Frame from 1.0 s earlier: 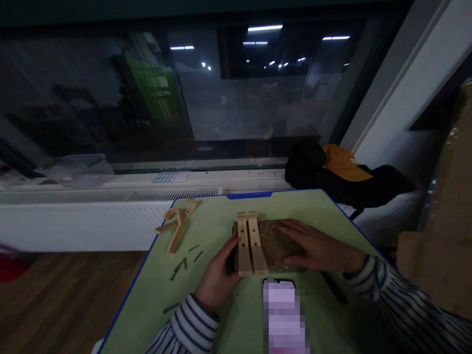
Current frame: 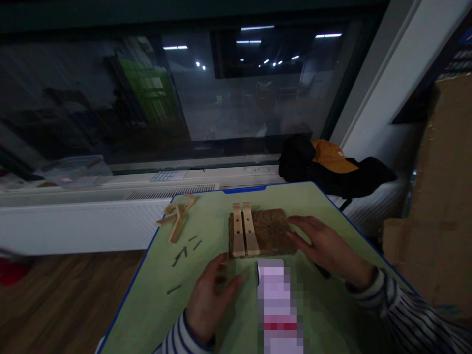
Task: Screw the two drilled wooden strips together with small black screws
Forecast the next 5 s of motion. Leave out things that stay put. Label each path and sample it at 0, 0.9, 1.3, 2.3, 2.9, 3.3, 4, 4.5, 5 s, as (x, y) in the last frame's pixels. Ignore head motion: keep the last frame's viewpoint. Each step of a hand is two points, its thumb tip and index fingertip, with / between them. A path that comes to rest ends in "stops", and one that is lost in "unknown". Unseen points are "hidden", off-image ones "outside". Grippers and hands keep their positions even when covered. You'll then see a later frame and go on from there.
small black screw: (174, 289) (174, 289) (174, 289) (174, 289) (173, 288) (173, 288) (186, 265) (212, 235) (245, 204)
left hand: (238, 276)/(229, 255) outside/(270, 300) (240, 299)/(234, 273) (239, 265)/(237, 245) (209, 274)/(214, 273) (166, 291)/(172, 290) (180, 272)/(188, 271) (208, 237)/(212, 241) (229, 216)/(229, 213)
right hand: (289, 238)/(283, 224) (286, 283)/(279, 267) (294, 254)/(289, 240) (295, 254)/(286, 239) (275, 236)/(270, 234) (225, 241)/(233, 246) (209, 249)/(209, 243) (219, 236)/(218, 239) (253, 206)/(244, 204)

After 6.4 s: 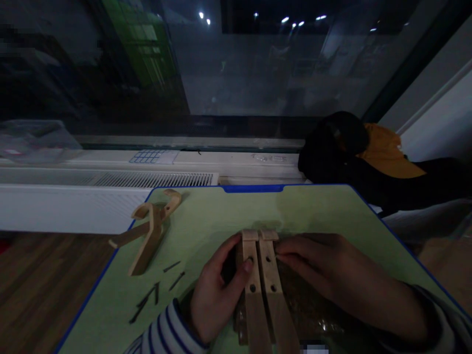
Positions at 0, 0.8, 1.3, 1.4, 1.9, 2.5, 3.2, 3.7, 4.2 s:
right hand: (286, 258)/(275, 259) (279, 260)/(270, 265) (279, 263)/(271, 268) (279, 264)/(272, 269) (280, 270)/(274, 273) (279, 268)/(269, 271) (278, 265)/(271, 269) (276, 263)/(265, 260) (289, 263)/(277, 259)

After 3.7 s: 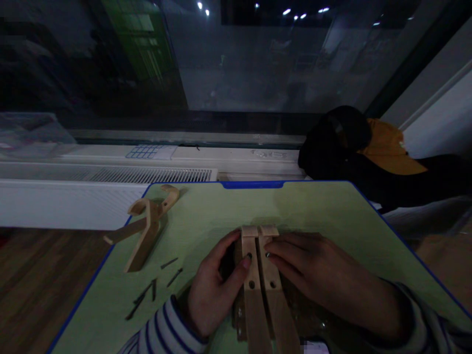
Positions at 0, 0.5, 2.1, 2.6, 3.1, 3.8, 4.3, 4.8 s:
black-handled screwdriver: hidden hidden outside outside (395, 351) outside hidden hidden
left hand: (246, 258)/(243, 234) (247, 258)/(243, 234) (251, 316)/(271, 277) (252, 307)/(272, 274) (253, 307)/(271, 271) (251, 304)/(272, 273) stops
right hand: (276, 259)/(264, 256) (288, 259)/(276, 255) unknown

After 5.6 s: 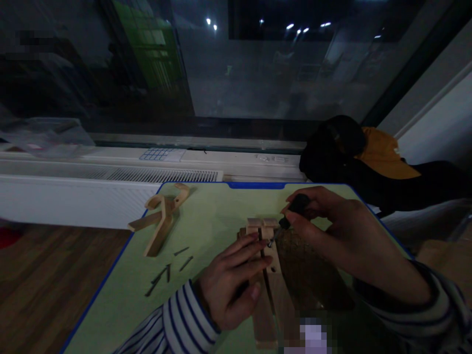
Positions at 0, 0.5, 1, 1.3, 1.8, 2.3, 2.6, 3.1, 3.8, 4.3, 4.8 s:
right hand: (290, 216)/(287, 206) (288, 218)/(286, 207) (289, 218)/(282, 204) (287, 219)/(282, 201) (287, 223)/(284, 206) (287, 223)/(282, 203) (286, 225)/(280, 199) (284, 224)/(276, 191) (283, 227)/(279, 195) (287, 228)/(279, 202) (286, 229)/(284, 206)

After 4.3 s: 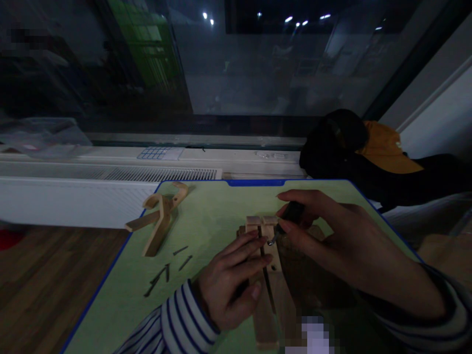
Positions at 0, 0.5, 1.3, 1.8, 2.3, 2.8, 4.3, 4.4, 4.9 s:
right hand: (287, 226)/(279, 200) (286, 227)/(284, 204) (290, 228)/(276, 197) (286, 227)/(277, 198) (282, 228)/(273, 200) (287, 226)/(276, 195) (285, 232)/(269, 196) stops

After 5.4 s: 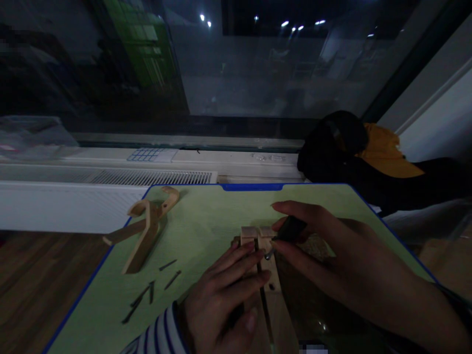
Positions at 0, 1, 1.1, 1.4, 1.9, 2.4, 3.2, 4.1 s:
right hand: (286, 247)/(270, 209) (293, 246)/(264, 226) (293, 246)/(263, 226) (290, 248)/(265, 217) (296, 253)/(265, 222) (294, 249)/(270, 219) (288, 252)/(281, 227) (284, 251)/(280, 227)

